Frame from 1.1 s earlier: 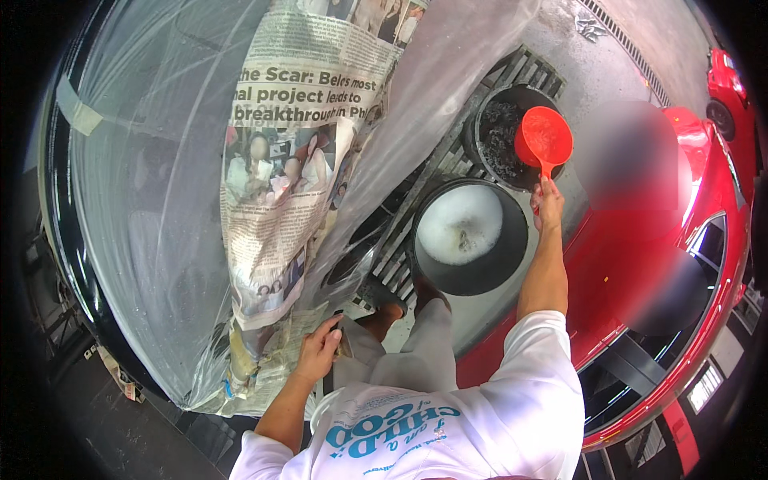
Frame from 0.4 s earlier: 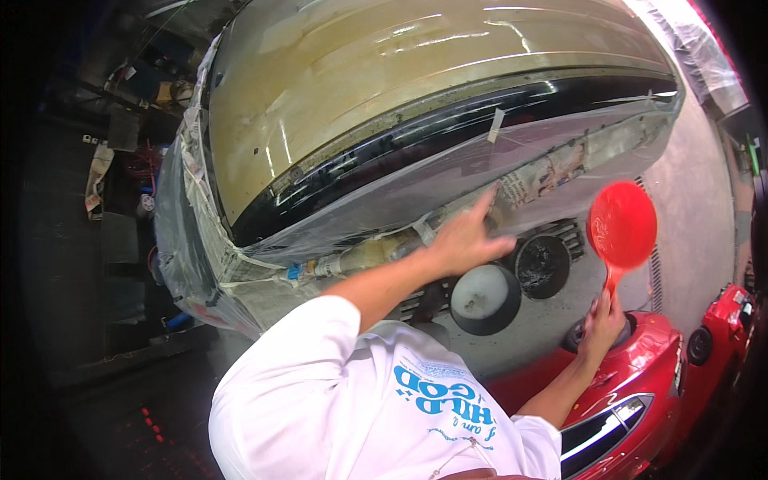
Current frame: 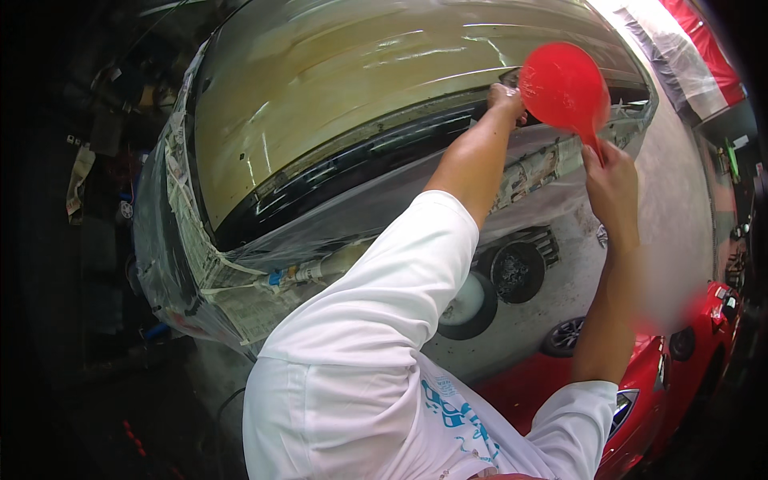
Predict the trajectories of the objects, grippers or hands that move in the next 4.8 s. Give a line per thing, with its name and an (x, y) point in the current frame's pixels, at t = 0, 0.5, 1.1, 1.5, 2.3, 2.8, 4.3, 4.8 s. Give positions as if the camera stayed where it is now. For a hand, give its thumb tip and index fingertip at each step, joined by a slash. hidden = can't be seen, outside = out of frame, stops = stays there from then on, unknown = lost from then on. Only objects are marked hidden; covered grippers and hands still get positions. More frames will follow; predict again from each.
red plastic water dipper: (564, 90) (552, 85) (516, 78) (504, 81) (383, 119) (326, 150) (352, 170) (299, 179)
small dark sanding pad: (515, 94) (371, 95) (253, 255) (276, 263) (291, 213) (310, 208) (238, 230) (297, 198)
left hand: (523, 89)/(524, 100) (391, 93)/(387, 96) (265, 260)/(264, 259) (281, 271)/(277, 260) (292, 220)/(284, 209) (312, 216)/(306, 209) (240, 231)/(242, 230) (298, 206)/(299, 200)
right hand: (588, 146)/(592, 150) (578, 124)/(574, 138) (546, 119)/(547, 130) (537, 138)/(537, 146) (428, 184)/(435, 187) (368, 202)/(383, 189) (388, 242)/(402, 241) (332, 241)/(351, 226)

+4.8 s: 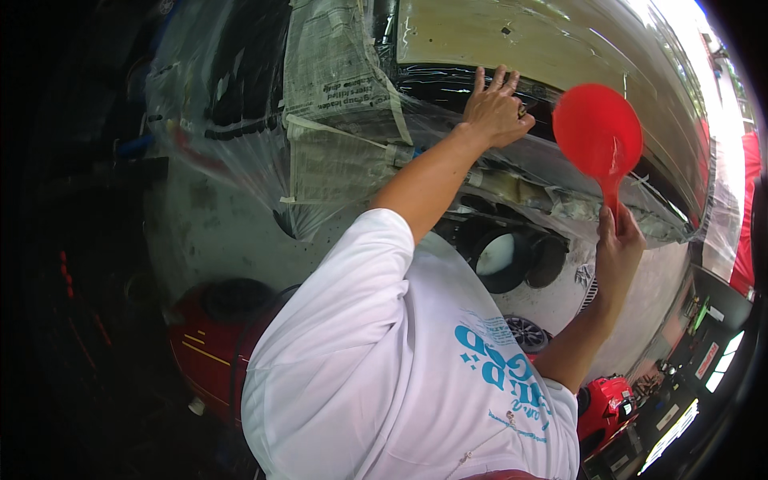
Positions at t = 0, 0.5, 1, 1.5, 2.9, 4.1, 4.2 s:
red plastic water dipper: (598, 133) (614, 139) (645, 199) (631, 148) (616, 99) (595, 100) (600, 108)
small dark sanding pad: (522, 110) (444, 62) (572, 141) (561, 77) (431, 20) (409, 31) (394, 24)
left hand: (527, 121)/(513, 110) (462, 61)/(442, 57) (576, 147)/(564, 135) (563, 92)/(544, 76) (426, 33)/(418, 26) (425, 19)/(431, 30) (407, 13)/(413, 25)
right hand: (608, 207)/(609, 200) (624, 218)/(616, 217) (640, 261)/(633, 260) (634, 225)/(626, 222) (623, 170)/(625, 165) (609, 183)/(605, 176) (613, 194)/(606, 188)

